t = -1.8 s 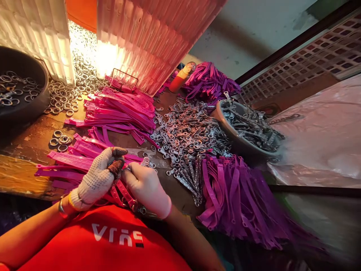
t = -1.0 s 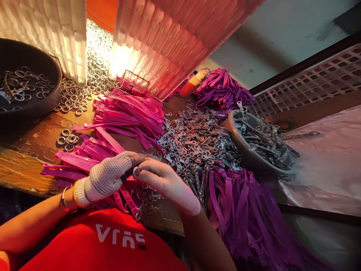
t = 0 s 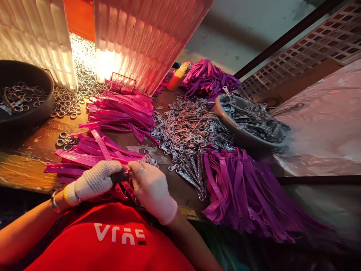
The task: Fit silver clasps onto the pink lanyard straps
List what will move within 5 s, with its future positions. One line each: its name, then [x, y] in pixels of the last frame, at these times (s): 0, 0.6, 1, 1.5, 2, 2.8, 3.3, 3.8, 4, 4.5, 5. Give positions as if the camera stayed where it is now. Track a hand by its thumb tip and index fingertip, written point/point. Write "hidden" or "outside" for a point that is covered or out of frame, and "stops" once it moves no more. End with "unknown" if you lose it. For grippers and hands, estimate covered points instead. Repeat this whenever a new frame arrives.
pink lanyard strap: [127, 188] [127, 185] [128, 179] [121, 167] hidden hidden hidden hidden hidden hidden hidden
silver clasp: hidden hidden hidden hidden [162, 143] [127, 153] [123, 155] [143, 153] [148, 153] [121, 169] hidden
right hand: [131, 173]/[129, 166] [125, 175]/[126, 164] [130, 171]/[129, 165] [130, 177]/[135, 173] [163, 146]/[162, 145] [129, 156]/[124, 145] [124, 159]/[125, 166] [143, 153]/[140, 154] [147, 157]/[145, 149] [128, 173]/[123, 167] [127, 174]/[123, 174]

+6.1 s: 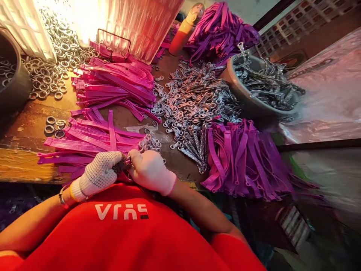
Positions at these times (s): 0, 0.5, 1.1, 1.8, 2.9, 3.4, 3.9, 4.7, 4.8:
pink lanyard strap: [125, 167] [118, 147] hidden hidden hidden hidden hidden hidden hidden
silver clasp: hidden hidden [161, 111] [126, 150] [122, 150] [167, 124] [184, 137] [115, 190] hidden
left hand: [126, 163]/[124, 171] [91, 142]/[102, 135] [119, 136]/[127, 132] [123, 150]/[130, 147] [124, 151]/[117, 158] unknown
right hand: [127, 162]/[132, 161] [141, 159]/[144, 157] [165, 114]/[161, 113] [130, 150]/[124, 139] [122, 153]/[129, 160] [170, 128]/[163, 125] [184, 134]/[170, 138] [116, 189]/[115, 195] [115, 189]/[112, 194]

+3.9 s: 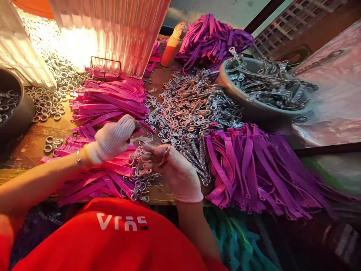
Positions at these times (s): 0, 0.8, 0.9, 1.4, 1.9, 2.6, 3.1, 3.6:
pink lanyard strap: hidden [95, 178] [92, 178] [106, 185] [112, 183] [110, 186] [114, 186] [116, 182]
silver clasp: [166, 153] [102, 208] hidden hidden hidden hidden hidden hidden
left hand: [134, 134]/[137, 130] [81, 157]/[90, 149] [74, 156]/[85, 147] [99, 168]/[93, 181] [112, 164]/[106, 174] [109, 170]/[103, 180] [110, 174]/[111, 177] [115, 169]/[114, 174]
right hand: [165, 150]/[154, 154] [103, 208]/[102, 214] [101, 208]/[99, 213] [109, 168]/[109, 163] [117, 169]/[115, 163] [114, 172]/[112, 167] [120, 167]/[117, 160] [119, 166]/[117, 155]

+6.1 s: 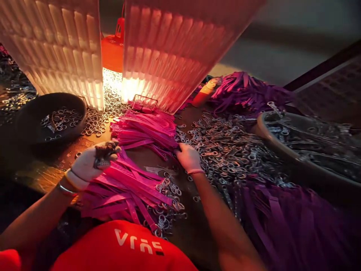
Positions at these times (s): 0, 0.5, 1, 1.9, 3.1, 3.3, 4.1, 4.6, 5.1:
handful of silver rings: [103, 160] [126, 188] [128, 205] hidden hidden hidden hidden hidden [132, 199]
silver clasp: hidden [166, 174] [142, 197] [146, 188] [141, 184] [143, 187] [143, 196] [139, 193] [144, 195]
left hand: [107, 148]/[113, 144] [138, 172]/[143, 168] [147, 191]/[153, 195] [141, 185]/[142, 185] [140, 178]/[143, 177] [138, 186]/[139, 185] [140, 189]/[148, 189] [138, 190]/[139, 192] [139, 182]/[146, 178]
right hand: [175, 150]/[175, 148] [175, 170]/[173, 166] [146, 198]/[136, 190] [142, 192]/[142, 180] [144, 186]/[140, 179] [148, 188]/[142, 180] [148, 199]/[141, 193] [147, 196]/[139, 191] [145, 197]/[148, 193]

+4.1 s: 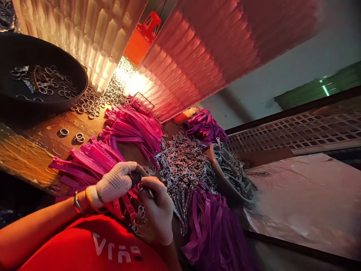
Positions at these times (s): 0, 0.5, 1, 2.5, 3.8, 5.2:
pink lanyard strap: hidden hidden hidden [129, 193] [133, 197] [137, 198]
handful of silver rings: hidden hidden [129, 188] hidden [112, 193] hidden
left hand: [140, 179]/[147, 180] [141, 180]/[139, 182] [141, 173]/[146, 171] [133, 175]/[138, 168] [130, 179]/[131, 178] [136, 181]/[134, 179]
right hand: [144, 190]/[139, 184] [142, 187]/[138, 181] [144, 187]/[145, 184] [137, 181]/[141, 177] [137, 185]/[141, 178] [138, 186]/[136, 181]

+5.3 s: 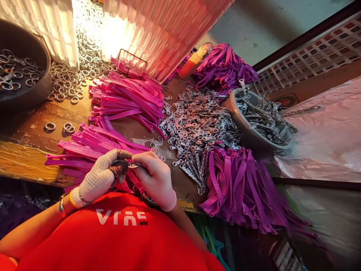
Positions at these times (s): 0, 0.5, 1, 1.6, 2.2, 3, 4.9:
handful of silver rings: hidden [96, 164] [100, 169] [104, 175] hidden hidden hidden
left hand: [128, 164]/[131, 159] [107, 145]/[113, 145] [123, 160]/[121, 157] [118, 153]/[121, 158] [127, 160]/[126, 156] [141, 169]/[132, 173] [143, 159]/[145, 160]
right hand: [132, 165]/[128, 162] [134, 167]/[132, 167] [128, 168]/[125, 166] [129, 163]/[126, 166] [131, 165]/[127, 157] [137, 171]/[132, 167] [152, 156]/[147, 149]

